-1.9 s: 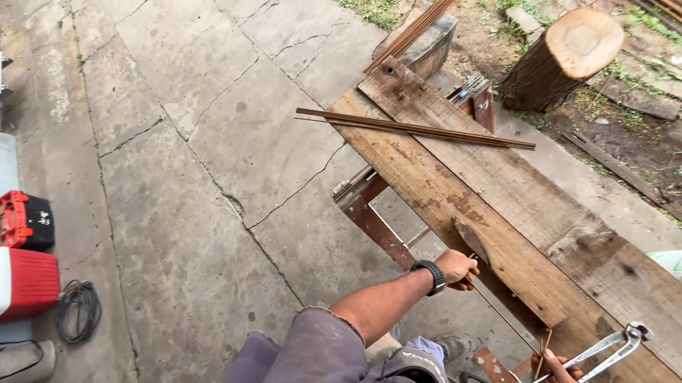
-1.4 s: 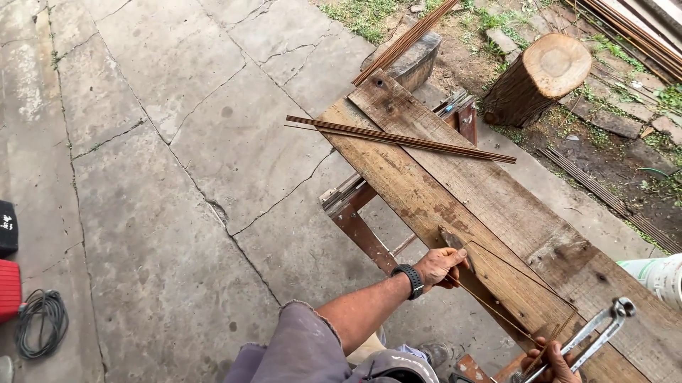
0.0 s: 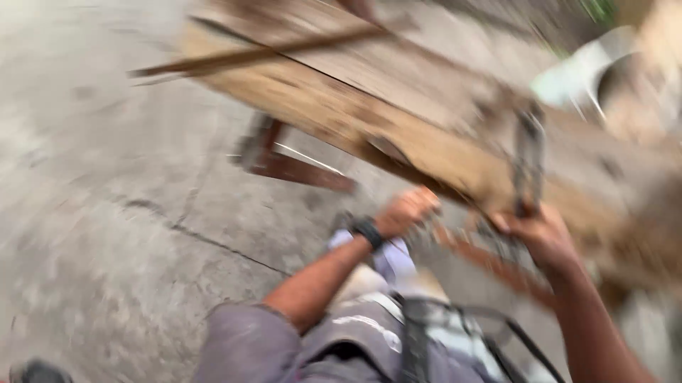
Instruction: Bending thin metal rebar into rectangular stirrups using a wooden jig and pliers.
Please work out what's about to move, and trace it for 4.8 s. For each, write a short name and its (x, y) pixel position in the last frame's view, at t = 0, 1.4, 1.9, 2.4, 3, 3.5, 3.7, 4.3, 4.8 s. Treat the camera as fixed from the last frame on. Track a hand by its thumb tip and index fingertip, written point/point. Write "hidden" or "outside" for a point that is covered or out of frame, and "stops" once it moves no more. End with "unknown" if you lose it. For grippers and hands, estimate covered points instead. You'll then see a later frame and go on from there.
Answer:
long steel pliers: (527, 170) (519, 155) (508, 159) (503, 162) (524, 254) (516, 245) (513, 245) (451, 239) (431, 219)
thin rusty rebar rod: (458, 226) (451, 218) (436, 227) (434, 223) (439, 223) stops
left hand: (419, 223)/(419, 229) (419, 178)/(427, 196) (432, 180)/(434, 195) (433, 175)/(436, 195) (433, 182)/(433, 201) (432, 180)/(431, 199) (433, 180)/(432, 199) (434, 180)/(434, 200) (432, 181)/(429, 204)
right hand: (494, 219)/(517, 228) (492, 189)/(500, 189) (485, 196)/(498, 196) (492, 194)/(499, 199) (546, 281)/(522, 273) (541, 264)/(520, 263) (526, 266)/(515, 281) (420, 261)/(416, 262) (403, 224)/(394, 216)

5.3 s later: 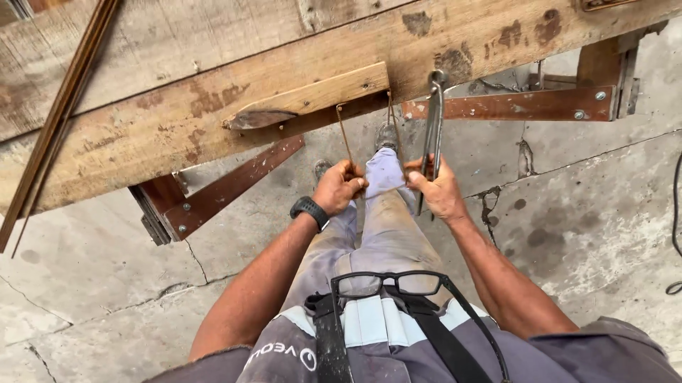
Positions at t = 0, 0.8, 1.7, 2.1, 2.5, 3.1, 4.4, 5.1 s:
long steel pliers: (433, 136) (443, 133) (556, 85) (559, 58) (607, 77) outside hidden (466, 216)
thin rusty rebar rod: (375, 149) (387, 158) (473, 108) (494, 105) (516, 97) outside outside hidden
thin rusty rebar rod: hidden hidden hidden hidden hidden hidden (61, 125) (245, 132)
left hand: (364, 181)/(364, 175) (374, 189)/(370, 185) (436, 151)/(430, 145) (433, 99)/(456, 101) (464, 124)/(459, 114) (421, 128)/(412, 124) (71, 114)/(51, 106) (251, 138)/(242, 133)
right hand: (408, 173)/(413, 163) (421, 186)/(427, 175) (502, 156)/(510, 142) (512, 126)/(521, 110) (563, 142)/(568, 126) outside unknown

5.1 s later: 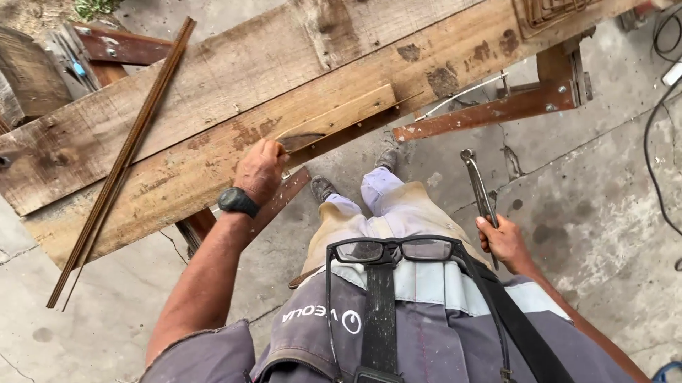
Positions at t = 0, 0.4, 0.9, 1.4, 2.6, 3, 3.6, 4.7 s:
long steel pliers: (482, 200) (482, 192) (456, 131) (457, 108) (399, 162) (433, 103) (399, 88) (432, 62)
thin rusty rebar rod: (282, 155) (273, 162) (262, 172) (265, 164) (279, 172) (260, 138) (318, 70) (400, 110)
left hand: (288, 160)/(280, 156) (285, 157)/(268, 154) (275, 160)/(261, 148) (273, 163)/(260, 149) (297, 159)/(290, 154) (269, 125)/(257, 130) (368, 111)/(368, 110) (281, 168)/(285, 165)
right hand: (480, 220)/(481, 231) (486, 209)/(481, 217) (479, 136)/(464, 139) (479, 103)/(471, 121) (381, 194)/(381, 189) (429, 129)/(419, 129) (394, 131)/(392, 123) (439, 96)/(449, 90)

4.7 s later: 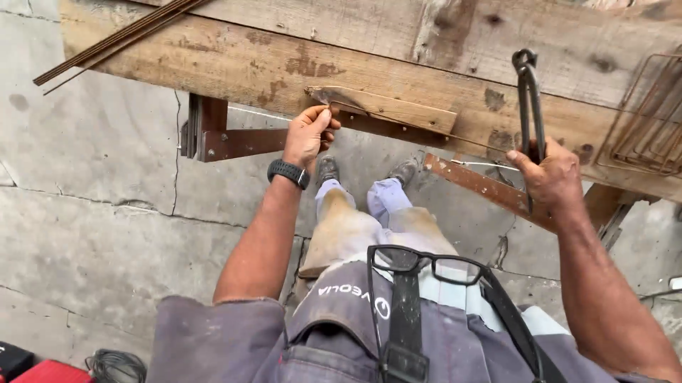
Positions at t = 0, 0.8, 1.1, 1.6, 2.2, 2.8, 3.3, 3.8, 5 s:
long steel pliers: (530, 119) (542, 112) (541, 106) (520, 161) (496, 172) (475, 177) (410, 180) (405, 174) (459, 186)
thin rusty rebar rod: (469, 140) (482, 142) (482, 138) (477, 139) (470, 140) (461, 146) (438, 158) stops
left hand: (329, 112)/(334, 112) (346, 119)/(347, 126) (349, 119)/(348, 126) (350, 117)/(347, 128) (345, 118)/(345, 133) (347, 117)/(347, 133) (350, 115)/(350, 132) (350, 115)/(350, 132) (329, 103)/(342, 125)
right hand: (511, 154)/(523, 156) (514, 148)/(528, 152) (515, 143)/(527, 149) (530, 187)/(521, 182) (520, 183)/(499, 183) (475, 225)/(477, 220) (374, 198)/(377, 197) (366, 183)/(370, 184) (424, 204)/(421, 211)

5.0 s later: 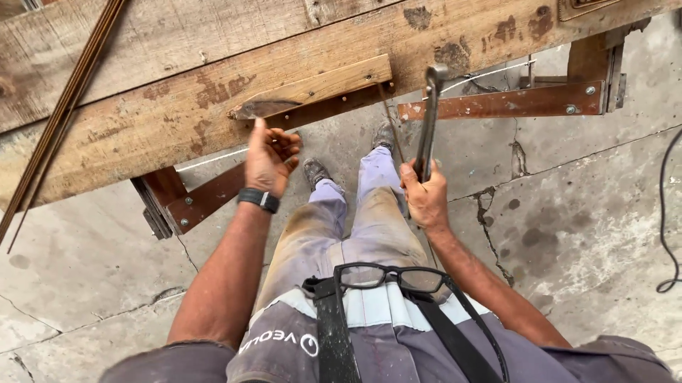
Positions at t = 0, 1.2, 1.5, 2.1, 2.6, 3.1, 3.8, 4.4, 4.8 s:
long steel pliers: (428, 128) (415, 34) (419, 35) (413, 32) (443, 38) (458, 100) (458, 95) (403, 148) (381, 149)
thin rusty rebar rod: (389, 115) (401, 80) (405, 79) (404, 80) (406, 78) (406, 79) (404, 82) (396, 124) (389, 135)
left hand: (255, 118)/(281, 133) (357, 152)/(369, 164) (311, 150)/(332, 146) (342, 109)/(362, 124) (338, 103)/(357, 116) (340, 104)/(358, 118) stops
right hand: (404, 164)/(406, 173) (417, 72)/(436, 63) (416, 72)/(442, 62) (416, 73)/(442, 65) (465, 63)/(469, 75) (490, 102)/(472, 113) (499, 97)/(506, 125) (395, 206)/(391, 199) (353, 200)/(355, 193)

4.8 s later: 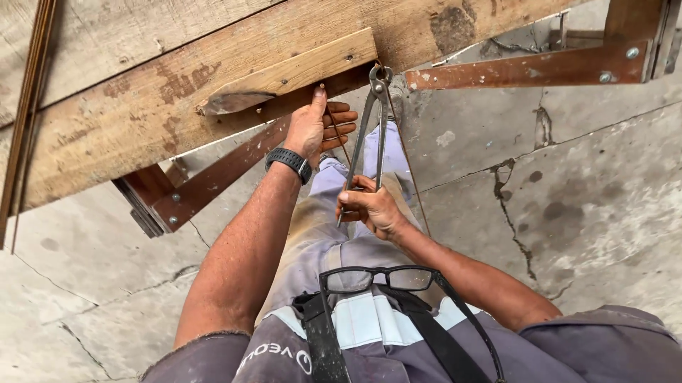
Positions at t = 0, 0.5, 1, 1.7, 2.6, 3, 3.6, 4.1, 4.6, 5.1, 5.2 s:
long steel pliers: (370, 138) (358, 134) (406, 144) (461, 65) outside (396, 2) (473, 75) (464, 74) (457, 75) (390, 139) (380, 138)
thin rusty rebar rod: (378, 122) (372, 127) (374, 125) (398, 125) (331, 109) (343, 106) (340, 106) (342, 109) (340, 106) (337, 113) (337, 113)
left hand: (319, 87)/(347, 107) (319, 86)/(346, 107) (322, 88)/(348, 111) (334, 96)/(343, 101) (251, 118)/(276, 143) (265, 115)/(290, 132) (258, 112)/(288, 132) stops
right hand: (339, 196)/(343, 188) (319, 188)/(324, 180) (386, 208)/(372, 187) (434, 148)/(439, 132) (405, 54)/(411, 42) (406, 52)/(420, 36) (521, 94)/(492, 95) (517, 74)/(490, 93) (493, 92)/(510, 117) (376, 194)/(375, 198) (359, 192)/(357, 195)

